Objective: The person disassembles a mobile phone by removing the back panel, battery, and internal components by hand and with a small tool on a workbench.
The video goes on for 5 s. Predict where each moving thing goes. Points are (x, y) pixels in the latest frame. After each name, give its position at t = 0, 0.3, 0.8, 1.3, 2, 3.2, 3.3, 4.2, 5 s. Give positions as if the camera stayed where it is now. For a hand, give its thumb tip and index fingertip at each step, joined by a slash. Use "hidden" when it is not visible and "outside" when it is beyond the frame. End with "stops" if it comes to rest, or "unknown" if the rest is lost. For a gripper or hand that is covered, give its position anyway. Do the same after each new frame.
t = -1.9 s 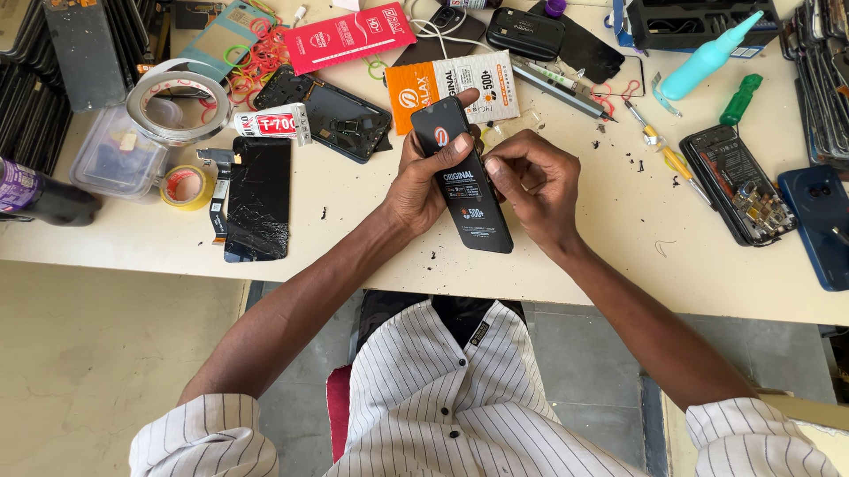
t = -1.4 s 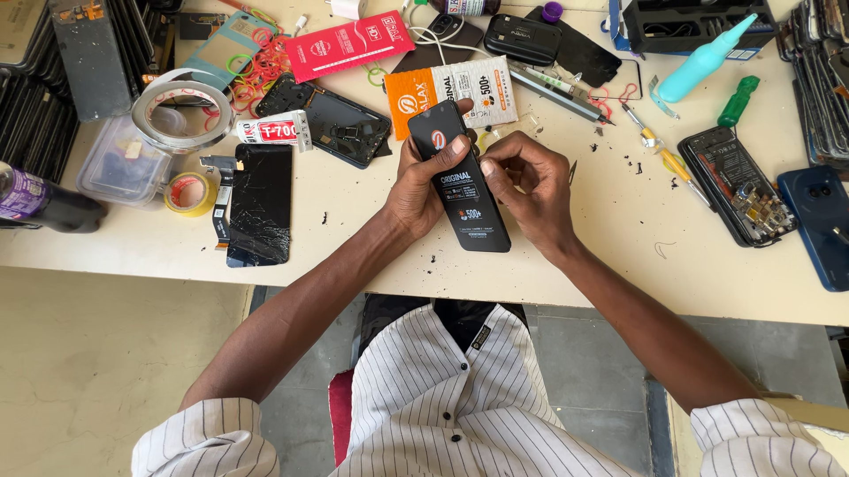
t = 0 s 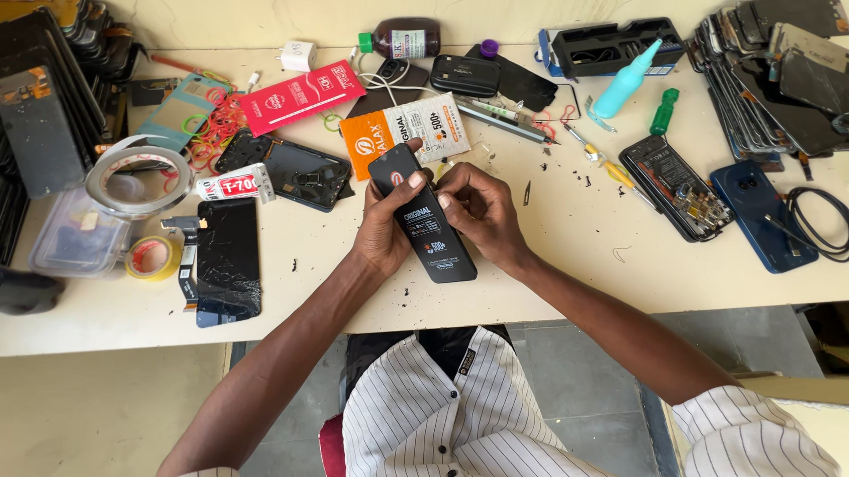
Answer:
black phone with DIALAX screen film: (423, 215) (420, 216) (420, 215) (423, 216) (423, 216) (431, 186) (432, 187) (428, 183) (433, 155)
left hand: (420, 179)/(417, 142) (417, 179)/(414, 145) (417, 178)/(416, 146) (422, 178)/(419, 144) (421, 180)/(420, 145) (396, 173)/(449, 177) (392, 169)/(458, 172) (365, 154)/(465, 172) (373, 112)/(471, 120)
right hand: (440, 200)/(447, 205) (437, 200)/(445, 204) (439, 198)/(447, 202) (442, 202)/(450, 204) (443, 201)/(450, 205) (449, 185)/(451, 187) (465, 167)/(460, 185) (478, 137)/(457, 173) (490, 122)/(447, 144)

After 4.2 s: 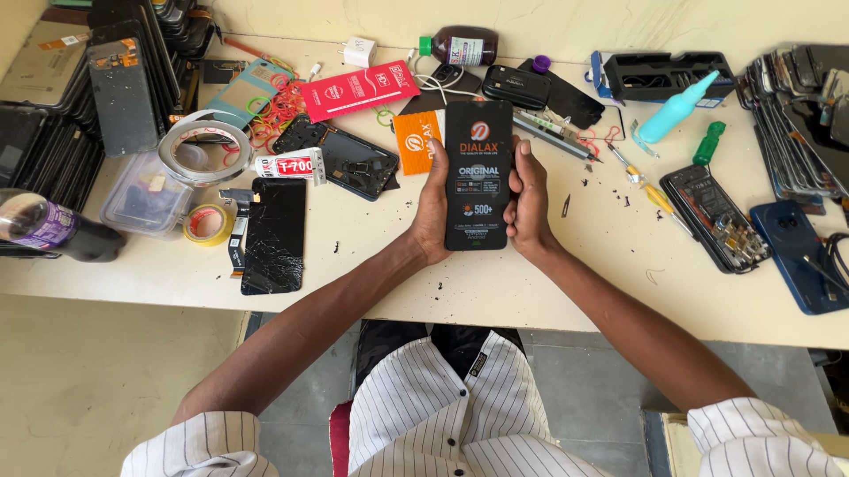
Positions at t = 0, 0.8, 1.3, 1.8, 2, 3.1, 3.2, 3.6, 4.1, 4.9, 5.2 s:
black phone with DIALAX screen film: (478, 175) (485, 150) (491, 142) (483, 157) (481, 154) (468, 151) (470, 151) (471, 154) (478, 157) (478, 169) (472, 163)
left hand: (425, 140)/(515, 168) (436, 104)/(527, 120) (442, 98)/(531, 110) (424, 121)/(519, 119) (425, 117)/(517, 117) (413, 109)/(509, 110) (414, 109)/(511, 110) (416, 114)/(512, 116) (431, 113)/(522, 124) (435, 115)/(526, 126) (431, 110)/(520, 118)
right hand: (530, 137)/(504, 170) (542, 125)/(498, 142) (531, 116)/(489, 124) (522, 126)/(487, 120) (522, 150)/(495, 131) (501, 135)/(470, 141) (503, 138)/(474, 138) (506, 134)/(495, 149) (474, 174)/(472, 134) (469, 178)/(457, 138) (479, 184)/(463, 137)

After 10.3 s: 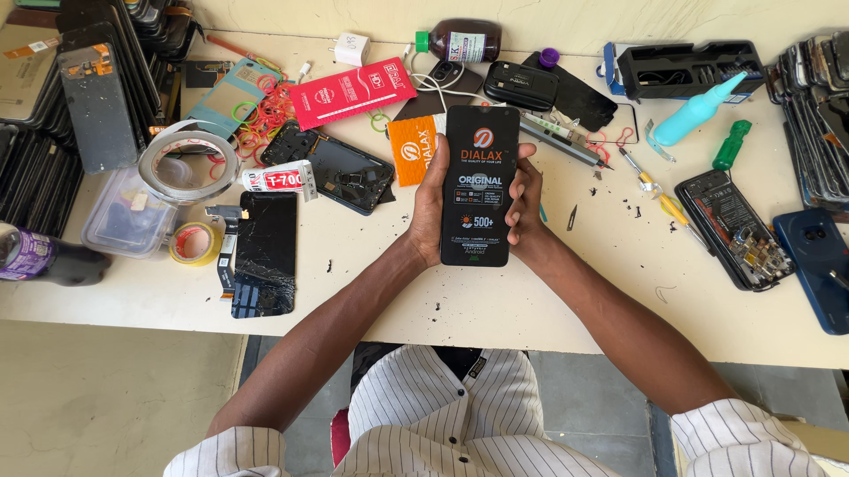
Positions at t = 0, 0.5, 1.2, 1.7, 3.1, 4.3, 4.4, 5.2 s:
right hand: (482, 206)/(470, 163) (483, 199)/(459, 154) (486, 201)/(461, 153) (487, 197)/(469, 151) (491, 204)/(493, 163) (496, 202)/(497, 161) (498, 205)/(499, 165) (507, 209)/(511, 169)

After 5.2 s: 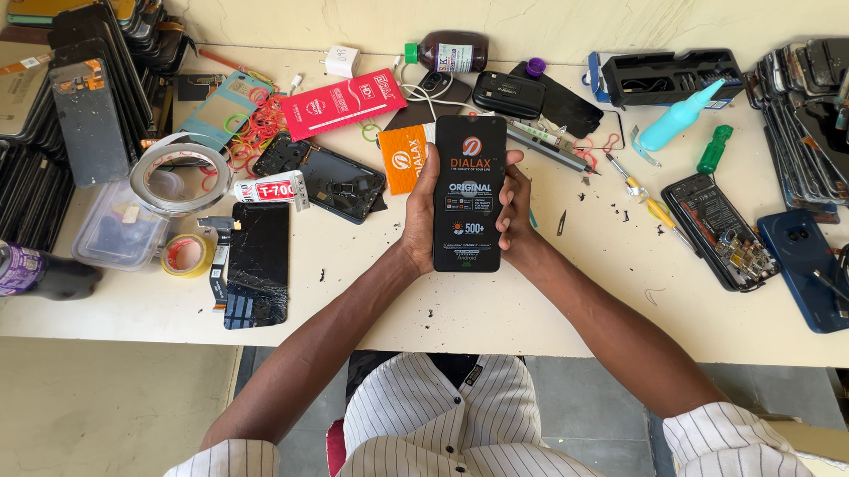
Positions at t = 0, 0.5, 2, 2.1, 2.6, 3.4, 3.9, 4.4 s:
right hand: (497, 216)/(500, 177) (497, 222)/(505, 177) (495, 213)/(511, 180) (496, 214)/(512, 180) (498, 216)/(511, 180) (506, 218)/(516, 190) (509, 214)/(520, 186) (508, 212)/(521, 174)

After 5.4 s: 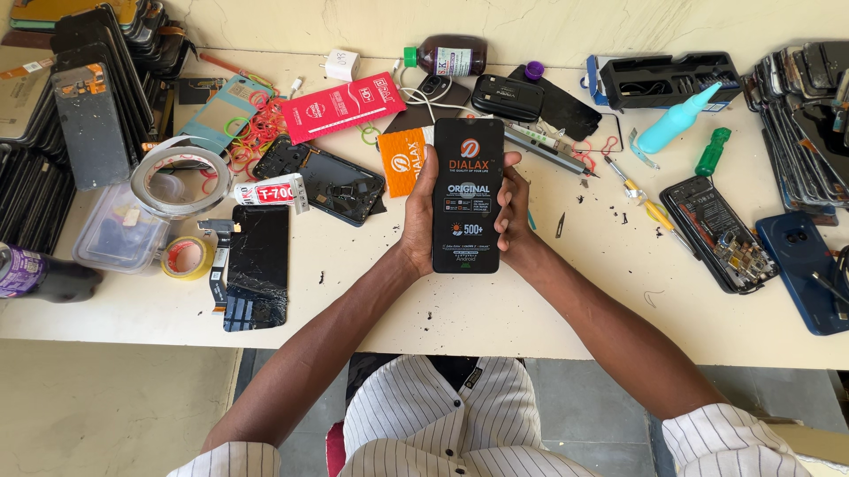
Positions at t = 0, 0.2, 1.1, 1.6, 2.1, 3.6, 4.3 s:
black phone with DIALAX screen film: (468, 196) (466, 195) (468, 195) (467, 196) (466, 195) (462, 193) (429, 166)
left hand: (419, 146)/(516, 155) (418, 145)/(516, 155) (419, 145)/(516, 155) (420, 146)/(517, 155) (415, 145)/(514, 153) (411, 145)/(509, 150) (385, 137)/(446, 127)
right hand: (494, 208)/(508, 176) (496, 201)/(507, 175) (500, 181)/(496, 176) (496, 177)/(476, 172) (494, 166)/(458, 172) (498, 160)/(462, 176) (432, 197)/(442, 159)

